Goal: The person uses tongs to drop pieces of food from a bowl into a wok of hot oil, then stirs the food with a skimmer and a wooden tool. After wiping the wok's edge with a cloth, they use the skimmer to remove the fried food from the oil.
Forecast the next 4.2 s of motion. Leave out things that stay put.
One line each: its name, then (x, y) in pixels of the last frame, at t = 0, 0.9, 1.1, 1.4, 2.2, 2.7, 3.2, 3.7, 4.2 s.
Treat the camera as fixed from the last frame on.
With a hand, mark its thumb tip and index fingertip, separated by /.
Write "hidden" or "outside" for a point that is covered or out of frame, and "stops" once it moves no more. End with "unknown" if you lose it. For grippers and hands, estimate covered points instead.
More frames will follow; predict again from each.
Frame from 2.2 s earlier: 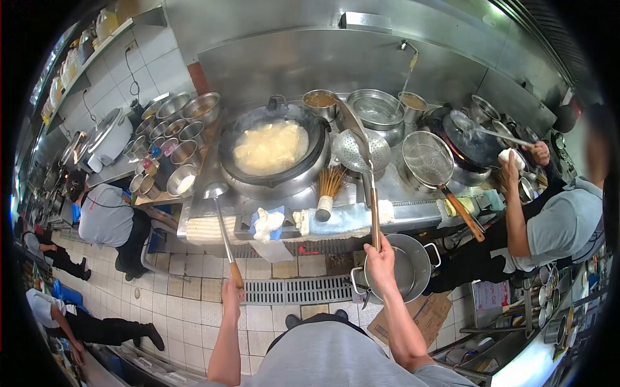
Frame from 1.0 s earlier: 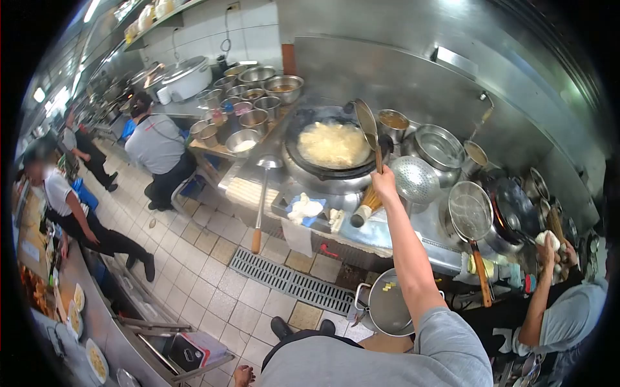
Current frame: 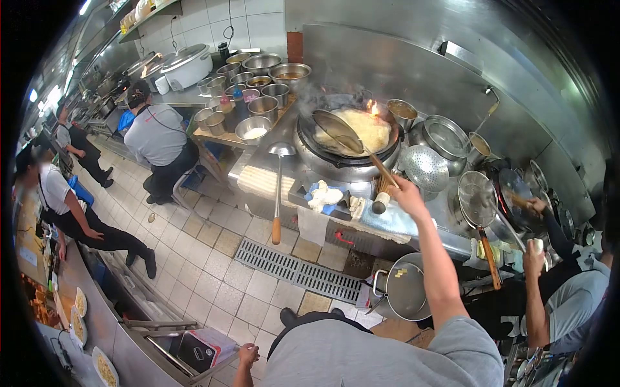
mesh skimmer with wooden handle: (359, 145) (390, 139) (390, 138) (374, 144) (378, 126) (358, 113) (357, 144) (364, 140) (392, 132)
left hand: (258, 348)/(254, 345) (257, 352)/(255, 350) (260, 363)/(261, 362) (256, 357)/(254, 354) (260, 351)/(258, 351) (273, 312)/(270, 307) (282, 311)/(279, 304) (272, 333)/(270, 329) (296, 304)/(294, 299)
right hand: (389, 189)/(390, 178) (382, 162)/(381, 166) (381, 160)/(380, 165) (364, 161)/(363, 165) (374, 145)/(374, 149) (364, 148)/(366, 147) (385, 186)/(386, 174) (392, 182)/(393, 173) (407, 187)/(410, 177)

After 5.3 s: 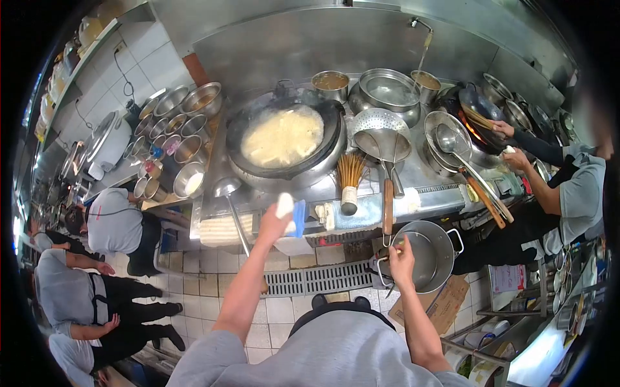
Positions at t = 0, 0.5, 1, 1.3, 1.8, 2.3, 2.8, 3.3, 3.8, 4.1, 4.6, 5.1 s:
crumpled white cloth: (284, 205) (266, 177) (268, 172) (268, 172) (270, 170) (297, 207) (291, 216) stops
left hand: (287, 214)/(283, 207) (255, 164)/(268, 168) (259, 159)/(270, 164) (266, 163)/(270, 165) (268, 160)/(272, 162) (294, 219)/(289, 202) (359, 290)/(363, 261) (434, 348)/(442, 312) (456, 333)/(452, 312) (448, 335)/(443, 313) (425, 361)/(429, 352) (420, 372)/(419, 368)
right hand: (392, 249)/(407, 234) (399, 313)/(414, 306) (391, 343)/(405, 340) (390, 353)/(405, 349) (395, 348)/(408, 343) (394, 360)/(406, 359) (410, 355)/(417, 355) (424, 322)/(416, 301) (445, 320)/(428, 321) (439, 326)/(423, 323) (460, 344)/(452, 342) (466, 351)/(463, 348)

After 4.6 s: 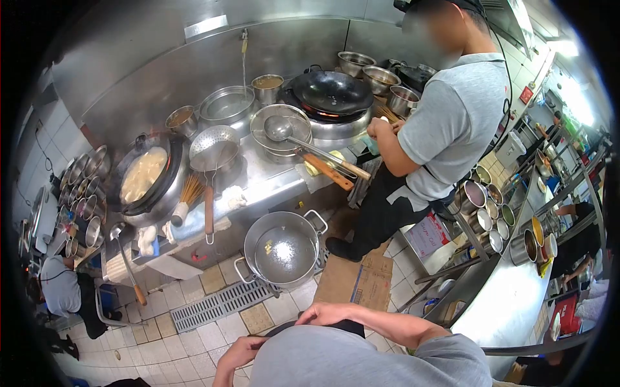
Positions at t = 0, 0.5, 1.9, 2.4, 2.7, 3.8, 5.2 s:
left hand: (267, 350)/(272, 341) (268, 363)/(269, 359) (265, 368)/(266, 375) (285, 341)/(287, 351) (288, 344)/(290, 347) (268, 357)/(264, 356) (265, 356)/(262, 355)
right hand: (305, 329)/(295, 327) (323, 336)/(321, 333) (340, 324)/(341, 325) (347, 321)/(346, 323) (349, 325)/(349, 327) (342, 324)/(342, 325) (339, 321)/(340, 321)

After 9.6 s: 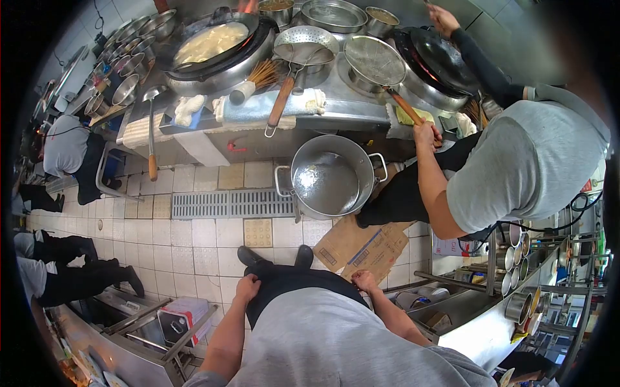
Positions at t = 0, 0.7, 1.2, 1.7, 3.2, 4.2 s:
mesh skimmer with wooden handle: (295, 71) (295, 71) (295, 71) (295, 71) (295, 71) (295, 56)
left hand: (259, 282)/(256, 278) (261, 280)/(258, 276) (267, 280)/(263, 275) (286, 286)/(289, 280) (233, 277)/(236, 290) (204, 296)/(206, 304)
right hand: (352, 279)/(352, 278) (353, 279)/(353, 279) (355, 275)/(354, 276) (350, 281)/(349, 281) (308, 273)/(308, 274) (265, 102)/(283, 84)

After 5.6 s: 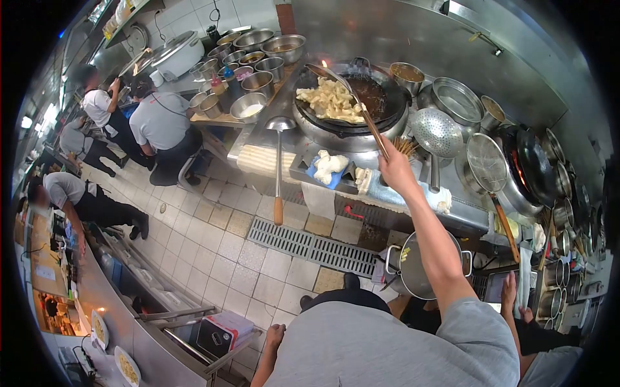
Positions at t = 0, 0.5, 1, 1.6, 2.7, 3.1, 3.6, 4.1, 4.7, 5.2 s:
mesh skimmer with wooden handle: (351, 93) (339, 111) (346, 85) (339, 89) (335, 97) (344, 88) (353, 64) (343, 80) (346, 99) (368, 86)
left hand: (284, 326)/(283, 330) (158, 311)/(154, 308) (285, 320)/(285, 325) (291, 328)/(289, 331) (287, 328)/(286, 331) (285, 328)/(284, 330) (286, 332)/(285, 335) (287, 327)/(286, 330) stops
right hand: (383, 155)/(387, 138) (369, 158)/(373, 142) (375, 132)/(378, 121) (363, 119)/(365, 116) (364, 139)/(366, 133) (369, 119)/(371, 118) (373, 109)/(376, 108) (369, 110)/(373, 113) (381, 131)/(381, 129) (392, 113)/(391, 118)

